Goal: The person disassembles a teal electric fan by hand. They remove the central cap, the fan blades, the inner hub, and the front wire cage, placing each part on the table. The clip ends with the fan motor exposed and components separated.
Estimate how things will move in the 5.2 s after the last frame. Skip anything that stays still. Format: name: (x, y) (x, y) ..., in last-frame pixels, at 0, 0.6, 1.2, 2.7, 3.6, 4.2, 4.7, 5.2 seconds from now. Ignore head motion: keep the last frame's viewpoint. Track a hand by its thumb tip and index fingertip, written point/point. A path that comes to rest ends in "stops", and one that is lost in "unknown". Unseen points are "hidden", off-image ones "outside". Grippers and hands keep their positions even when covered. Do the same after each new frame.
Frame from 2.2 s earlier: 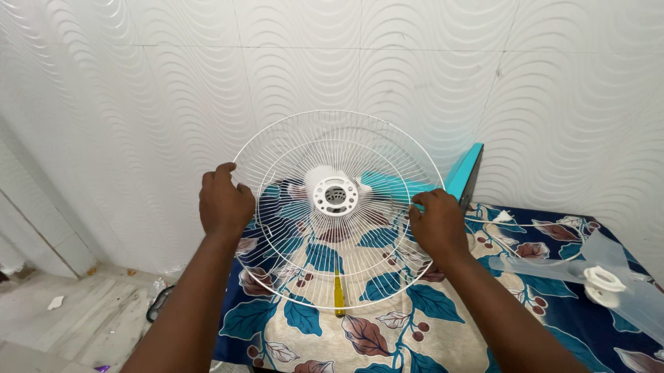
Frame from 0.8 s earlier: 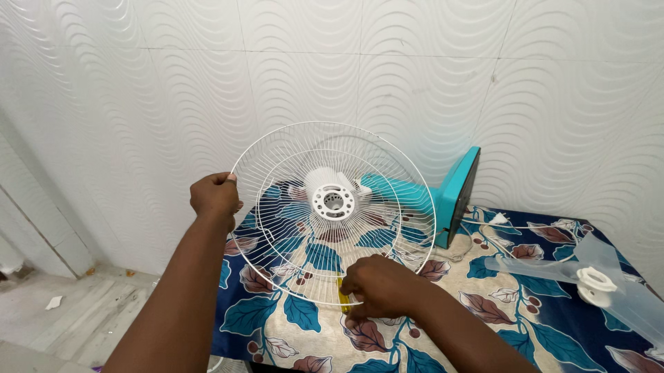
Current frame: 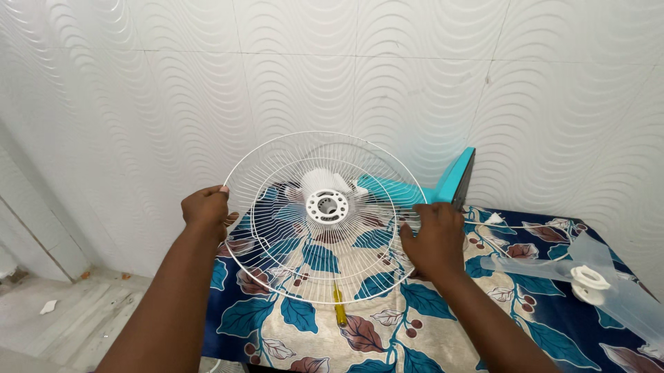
white wire fan cage: (327, 211) (319, 217) (356, 213) (547, 236) (617, 268) (611, 265) (607, 267) (598, 267)
left hand: (226, 189)/(226, 191) (216, 188)/(214, 191) (249, 171)/(247, 185) (430, 168)/(420, 174) (492, 215)/(496, 192) (504, 223)/(500, 201) (511, 229)/(502, 209) (503, 234)/(488, 212)
right hand: (404, 227)/(417, 208) (421, 214)/(425, 210) (472, 204)/(480, 211) outside outside outside outside outside

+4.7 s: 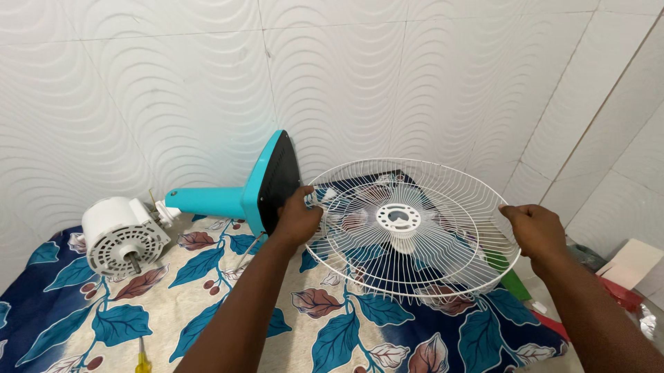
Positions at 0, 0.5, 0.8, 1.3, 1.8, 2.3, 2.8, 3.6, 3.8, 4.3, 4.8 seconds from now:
white wire fan cage: (404, 222) (400, 223) (401, 223) (379, 227) (414, 212) stops
white fan motor: (124, 236) (124, 236) (124, 236) (124, 236) (124, 236) (124, 236) (123, 218) (132, 216) (131, 215) (113, 218) (104, 223)
teal fan stand with base: (247, 197) (247, 197) (247, 197) (247, 197) (247, 197) (247, 197) (247, 197) (237, 190) (240, 192) (236, 200) (229, 199)
left hand: (319, 211)/(312, 190) (319, 216)/(306, 195) (319, 215)/(313, 192) (263, 217)/(276, 202) (101, 248)/(97, 235) (77, 249)/(32, 227) (112, 261)/(62, 220) (117, 251)/(80, 212) (109, 247)/(79, 218) (75, 236)/(64, 236) (48, 239)/(49, 236)
right hand: (503, 208)/(507, 222) (493, 203)/(503, 221) (486, 200)/(512, 219) (392, 174)/(416, 159) (170, 263)/(175, 255) (142, 245)/(148, 238) (166, 217)/(167, 209) (153, 220)/(156, 209) (154, 218)/(156, 209) (152, 203)/(154, 203) (145, 198)/(142, 196)

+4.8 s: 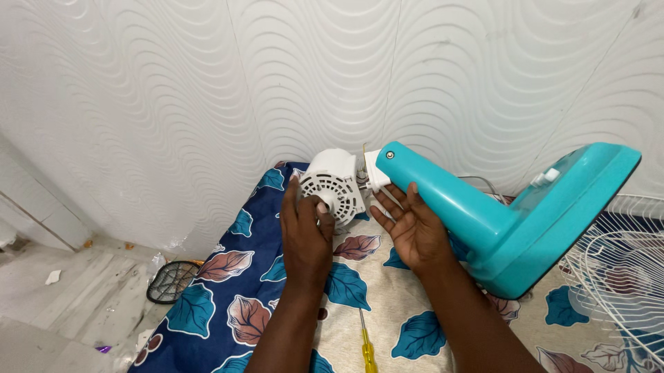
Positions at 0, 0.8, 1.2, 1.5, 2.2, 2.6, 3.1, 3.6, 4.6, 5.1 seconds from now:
left hand: (324, 203)/(319, 198) (366, 223)/(327, 180) (334, 205)/(314, 183) (332, 204)/(314, 184) (329, 204)/(311, 185) (328, 206)/(311, 186) (323, 205)/(307, 185) (322, 206)/(306, 185) (316, 205)/(304, 186) (313, 207)/(303, 185)
right hand: (414, 186)/(396, 178) (422, 189)/(406, 190) (414, 190)/(398, 189) (413, 189)/(405, 189) (414, 187)/(405, 187) (414, 187)/(405, 189) (412, 186)/(406, 185) (418, 187)/(411, 181) (419, 183)/(415, 185) (416, 185)/(419, 186)

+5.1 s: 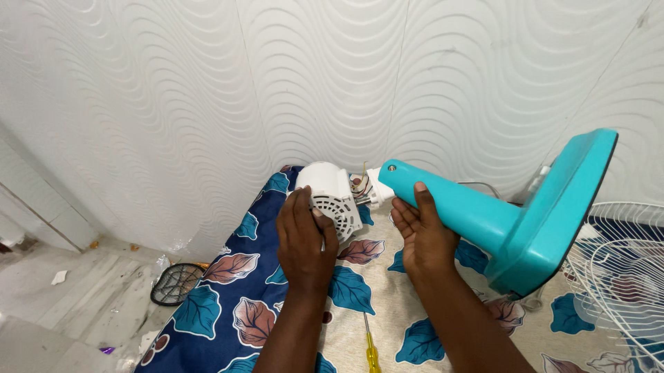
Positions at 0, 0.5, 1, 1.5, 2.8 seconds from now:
white fan motor: (329, 197) (322, 197) (322, 196) (328, 198) (351, 207)
teal fan stand with base: (514, 221) (545, 230) (509, 216) (490, 215) (491, 211)
left hand: (315, 211)/(305, 189) (306, 210)/(292, 189) (306, 210)/(291, 189) (321, 209)/(303, 190) (371, 235)/(326, 194)
right hand: (418, 189)/(421, 190) (449, 181)/(436, 189) (427, 190)/(414, 203) (421, 201)/(405, 208) (389, 206)/(390, 202)

